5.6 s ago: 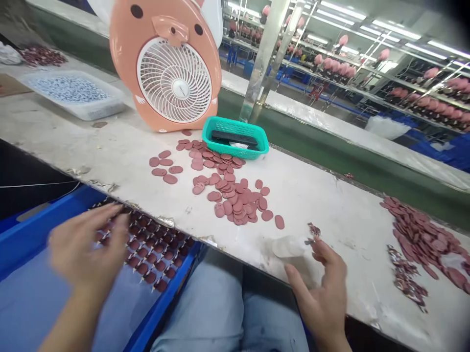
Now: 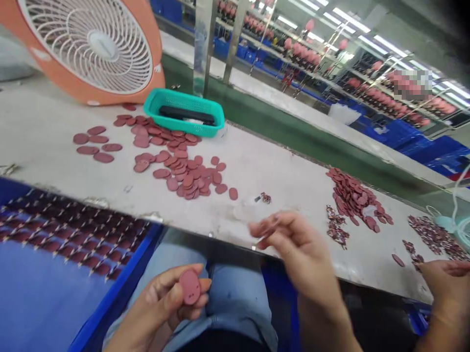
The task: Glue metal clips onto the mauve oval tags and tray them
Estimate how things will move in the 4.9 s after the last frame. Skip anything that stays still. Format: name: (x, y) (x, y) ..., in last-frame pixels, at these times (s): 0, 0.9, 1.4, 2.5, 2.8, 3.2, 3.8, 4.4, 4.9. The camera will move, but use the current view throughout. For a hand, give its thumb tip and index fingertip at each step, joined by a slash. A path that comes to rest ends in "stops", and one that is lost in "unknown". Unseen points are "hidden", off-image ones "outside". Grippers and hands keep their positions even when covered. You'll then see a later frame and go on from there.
mauve oval tag: (189, 286) (194, 295) (193, 299) (190, 305) (192, 299) (190, 295) (170, 295) (145, 261) (7, 263)
small metal clip: (320, 175) (205, 297) (201, 305) (197, 321) (197, 313) (195, 301) (176, 294) (131, 283) outside
left hand: (190, 276)/(196, 266) (194, 293)/(206, 286) (192, 294)/(204, 288) (193, 305)/(203, 303) (194, 297)/(203, 296) (189, 290)/(196, 299) (168, 292)/(188, 285) (132, 289)/(133, 287) (6, 258)/(5, 269)
right hand: (275, 230)/(275, 225) (210, 303)/(204, 297) (210, 304)/(200, 300) (205, 317)/(192, 317) (207, 310)/(195, 309) (197, 318)/(187, 293) (180, 303)/(168, 291) (146, 283)/(135, 277) (139, 296)/(126, 295)

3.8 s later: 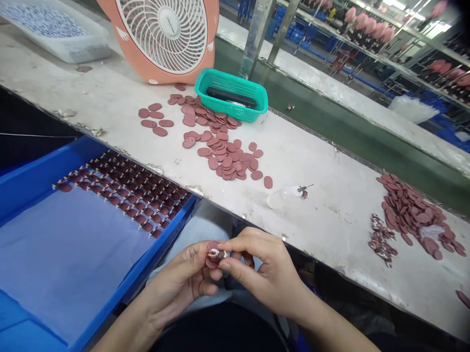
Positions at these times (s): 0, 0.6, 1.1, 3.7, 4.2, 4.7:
clear glue bottle with needle tip: (283, 198) (283, 198) (283, 198) (326, 266) (303, 293) (304, 293)
mauve oval tag: (212, 254) (194, 222) (95, 204) (76, 192) stops
small metal clip: (219, 254) (184, 236) (87, 204) (68, 191) stops
mauve oval tag: hidden hidden hidden (203, 245) (223, 255) (223, 258)
left hand: (212, 250)/(225, 251) (183, 241)/(180, 241) (93, 198)/(92, 206) (199, 249)/(206, 232) (228, 261)/(220, 244) (229, 266)/(222, 246)
right hand: (222, 262)/(213, 250) (193, 239)/(186, 232) (187, 248)/(178, 244) (325, 283)/(302, 242) (250, 311)/(281, 252) (306, 316)/(288, 262)

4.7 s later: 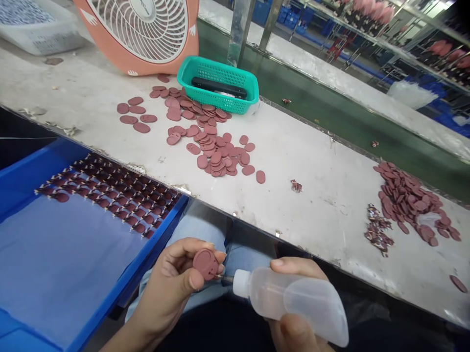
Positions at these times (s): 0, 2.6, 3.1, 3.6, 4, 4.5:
clear glue bottle with needle tip: (291, 299) (285, 187) stops
mauve oval tag: (206, 264) hidden hidden (213, 277) (211, 291) (212, 285)
small metal clip: hidden (348, 115) (371, 109) (259, 251) (228, 286) (225, 286)
right hand: (291, 328)/(275, 266) (353, 104)/(351, 106) (369, 97)/(367, 99) (268, 266)/(264, 247) (233, 304)/(225, 288) (232, 296)/(221, 287)

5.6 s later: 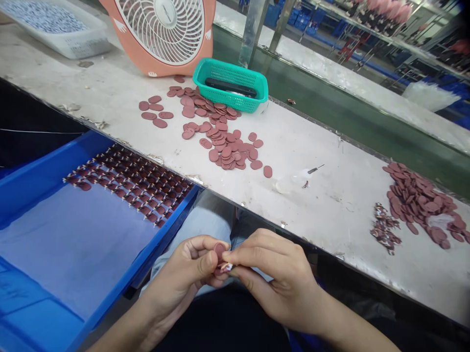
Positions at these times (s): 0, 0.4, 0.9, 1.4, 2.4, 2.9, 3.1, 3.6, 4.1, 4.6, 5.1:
mauve oval tag: (220, 254) (222, 251) (222, 252) (222, 251) (213, 247) (210, 256) (208, 274) (205, 272) (219, 219) (207, 212) (205, 206)
small metal clip: (226, 267) (226, 264) (226, 266) (225, 260) (219, 247) (218, 279) (219, 309) (217, 305) (222, 236) (197, 223) (197, 218)
left hand: (222, 251)/(225, 255) (225, 248)/(227, 254) (225, 248)/(226, 252) (221, 245)/(226, 254) (211, 238)/(218, 245) (208, 258)/(218, 257) (212, 285)/(216, 263) (200, 295)/(211, 265) (204, 225)/(211, 217) (207, 223)/(201, 224) (204, 216)/(199, 224)
right hand: (234, 266)/(222, 263) (235, 263)/(224, 261) (234, 264)/(222, 262) (232, 269)/(223, 251) (227, 253)/(216, 238) (226, 277)/(218, 266) (225, 296)/(217, 283) (221, 304)/(207, 279) (229, 238)/(223, 230) (209, 236)/(205, 223) (223, 217)/(208, 198)

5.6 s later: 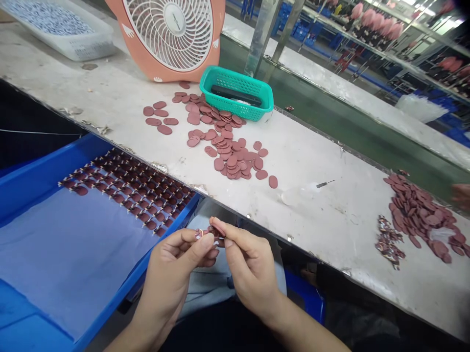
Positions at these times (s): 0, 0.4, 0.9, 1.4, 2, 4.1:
mauve oval tag: (217, 229) (217, 230) (89, 200) (91, 196) (91, 191) (91, 191)
small metal clip: (207, 236) (204, 235) (80, 198) (80, 195) hidden (111, 191)
left hand: (216, 235)/(208, 241) (213, 235)/(205, 241) (91, 197)/(84, 201) (87, 196)/(82, 196) (155, 178)/(144, 161) (227, 261)/(230, 243)
right hand: (227, 241)/(210, 220) (224, 239)/(214, 214) (276, 233)/(279, 213) (273, 228)/(271, 213) (296, 206)/(325, 192) unknown

